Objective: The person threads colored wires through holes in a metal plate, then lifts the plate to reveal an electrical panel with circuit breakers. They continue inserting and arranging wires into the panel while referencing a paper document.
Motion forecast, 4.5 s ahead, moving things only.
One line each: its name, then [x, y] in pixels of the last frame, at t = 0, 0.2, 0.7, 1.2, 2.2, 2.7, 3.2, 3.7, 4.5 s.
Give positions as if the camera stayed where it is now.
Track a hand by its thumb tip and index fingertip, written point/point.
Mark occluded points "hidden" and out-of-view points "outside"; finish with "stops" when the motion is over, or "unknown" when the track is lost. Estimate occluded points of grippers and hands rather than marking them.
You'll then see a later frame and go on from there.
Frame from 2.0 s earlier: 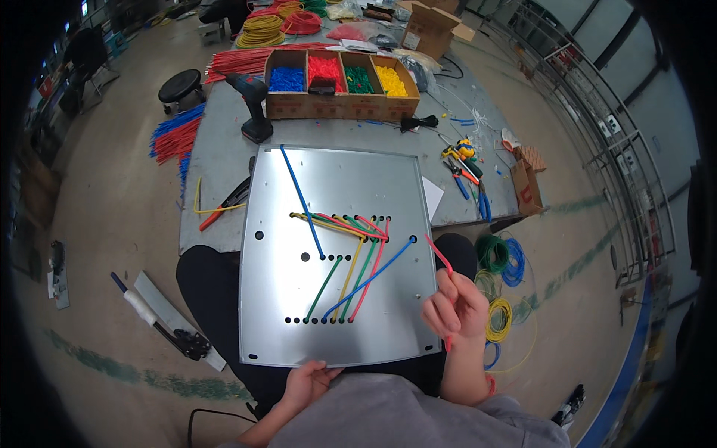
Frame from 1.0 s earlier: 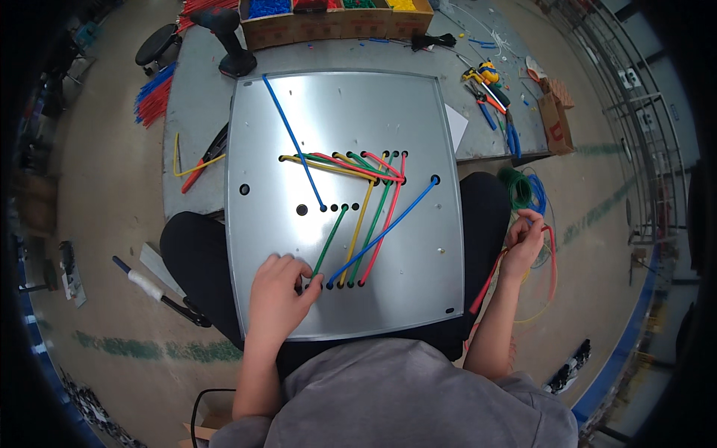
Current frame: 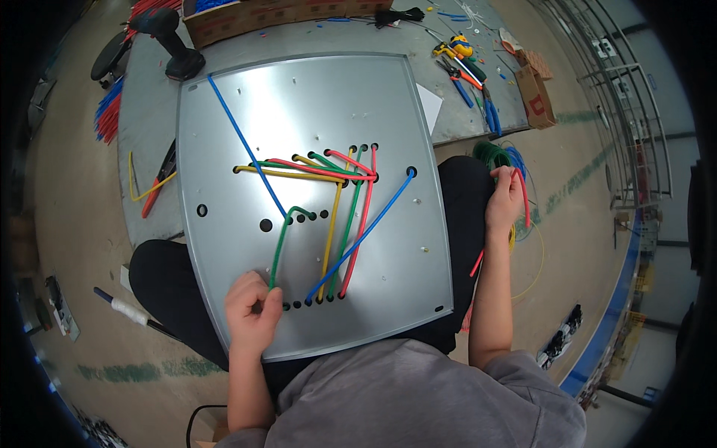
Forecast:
red wire: [527, 205] [526, 206] [529, 204] [531, 204] [504, 213] [467, 310] [391, 345] [384, 333] [360, 303]
green wire: [278, 252] [253, 256] [204, 259] [150, 283] [201, 266] [211, 257] stops
left hand: [280, 290]/[263, 308] [254, 291]/[251, 313] [198, 289]/[224, 319] [147, 311]/[179, 350] [225, 297]/[207, 283] [330, 359]/[319, 331] [370, 379]/[330, 379] [374, 369]/[335, 366] [345, 344]/[320, 346]
right hand: [505, 167]/[494, 176] [504, 167]/[494, 176] [504, 166]/[495, 175] [503, 167]/[494, 175] [500, 180]/[494, 190] [499, 273]/[475, 303] [438, 267]/[401, 338] [418, 258]/[389, 315] [391, 230]/[365, 283]

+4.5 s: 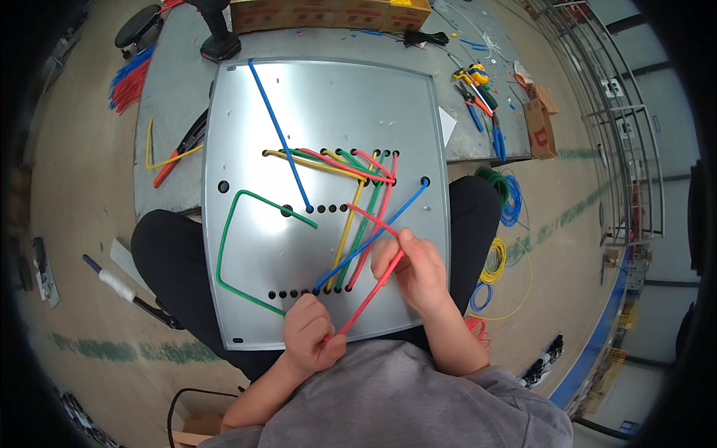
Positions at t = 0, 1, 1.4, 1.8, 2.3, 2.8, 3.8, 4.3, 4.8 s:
red wire: [372, 295] [330, 278] [340, 257] [344, 263] [336, 260] [329, 252] [326, 250] stops
left hand: [352, 334]/[324, 337] [292, 330]/[300, 333] [316, 294]/[310, 312] [324, 301]/[318, 319] [315, 296]/[317, 307] [309, 289]/[305, 289] [310, 283]/[305, 284] [231, 270]/[214, 256] [221, 269]/[213, 262]
right hand: [409, 227]/[379, 275] [360, 208]/[333, 268] [366, 196]/[352, 246] [363, 205]/[351, 245] [355, 209]/[351, 246] [343, 218]/[360, 217] [338, 217]/[348, 215] [352, 221]/[349, 214] [360, 221]/[359, 217]

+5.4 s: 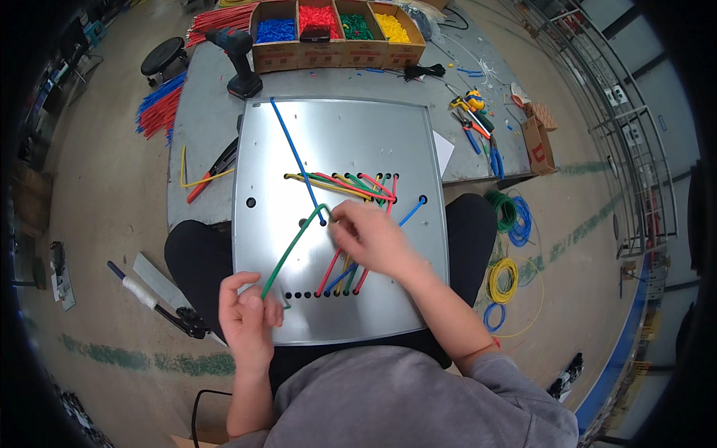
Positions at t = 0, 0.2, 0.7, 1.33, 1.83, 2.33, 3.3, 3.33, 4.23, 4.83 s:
green wire: [288, 251] [309, 248] [306, 245] [316, 257] [329, 251] [324, 259] stops
blue wire: [297, 159] [297, 159] [297, 159] [297, 159] [297, 159] [291, 157] [279, 162] [273, 164] [299, 285] [294, 299]
left hand: [256, 292]/[258, 276] [267, 295]/[280, 279] [280, 288]/[283, 275] [312, 296]/[302, 275] [334, 299]/[313, 261] [333, 299]/[308, 260] [294, 287]/[286, 266] [288, 287]/[280, 267] [291, 304]/[287, 296] [283, 331]/[298, 317]
right hand: [334, 230]/[339, 223] [351, 219]/[356, 212] [350, 219]/[356, 211] [354, 221]/[349, 212] [349, 211]/[344, 205] [321, 211]/[330, 211] [325, 212]/[333, 208] [326, 213]/[334, 209] [323, 226]/[319, 222] [343, 210]/[334, 209]

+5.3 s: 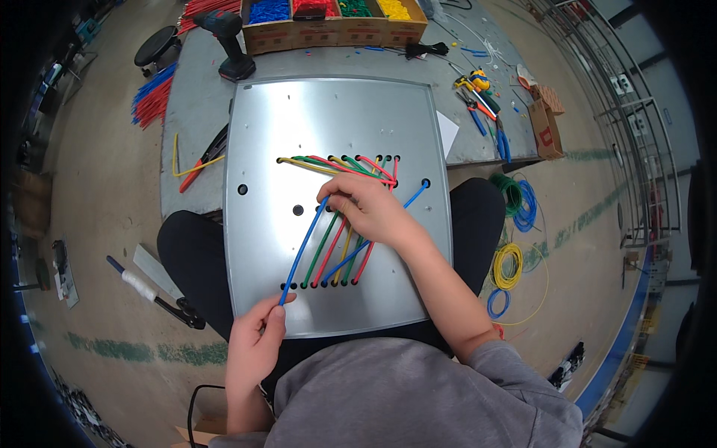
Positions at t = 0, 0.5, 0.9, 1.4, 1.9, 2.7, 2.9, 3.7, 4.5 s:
blue wire: [289, 282] [295, 276] [294, 275] [303, 275] [302, 276] [299, 277] [295, 274] [292, 293] [287, 291]
left hand: [280, 308]/[290, 297] [286, 299]/[285, 290] [283, 305]/[278, 294] [294, 303]/[280, 312] [298, 300]/[287, 309] [296, 300]/[283, 308] [293, 300]/[279, 307] [297, 329]/[283, 335] [292, 316]/[278, 329]
right hand: [334, 204]/[327, 200] [348, 178]/[336, 178] [361, 167]/[347, 166] [365, 167]/[351, 167] [371, 165]/[357, 167] [347, 198]/[335, 195] [345, 209]/[329, 204] [329, 204]/[331, 197] [313, 197]/[314, 194]

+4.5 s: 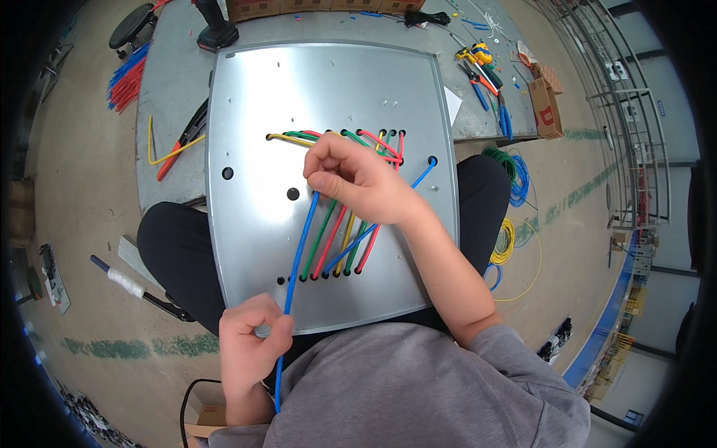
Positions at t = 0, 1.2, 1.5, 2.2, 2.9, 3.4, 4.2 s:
blue wire: [289, 298] [274, 271] [283, 273] [283, 275] [282, 275] [279, 273] hidden
left hand: [293, 318]/[279, 333] [270, 290]/[265, 285] [278, 294]/[272, 290] [280, 292]/[273, 290] [279, 290]/[273, 290] [275, 289]/[270, 287] unknown
right hand: [309, 182]/[310, 177] [389, 119]/[361, 135] [387, 122]/[361, 136] [386, 122]/[364, 136] [466, 141]/[446, 146] [458, 166]/[456, 169] [452, 169]/[452, 172]

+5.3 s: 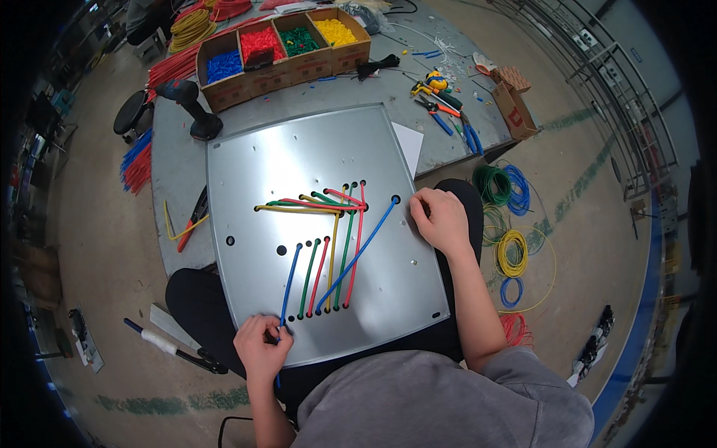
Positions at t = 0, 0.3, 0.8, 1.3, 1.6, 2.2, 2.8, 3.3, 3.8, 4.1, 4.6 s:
blue wire: [283, 317] [283, 317] [283, 317] [283, 318] [283, 318] [282, 318] [281, 321] [275, 329] [283, 328] [257, 341] [293, 371]
left hand: [282, 329]/[276, 330] [284, 327]/[277, 330] [284, 327]/[277, 331] [284, 327]/[277, 330] [284, 327]/[277, 330] [284, 326]/[277, 330] [284, 327]/[277, 330] [281, 329]/[275, 324] [287, 331]/[282, 327] [264, 353]/[256, 343] [393, 387]/[351, 330]
right hand: [415, 202]/[419, 206] [416, 201]/[418, 205] [415, 201]/[418, 204] [416, 202]/[419, 206] [416, 202]/[420, 206] [416, 201]/[419, 206] [350, 357]/[349, 351] [295, 312]/[287, 310] [291, 315]/[297, 314] [266, 333]/[271, 331] [368, 379]/[339, 371]

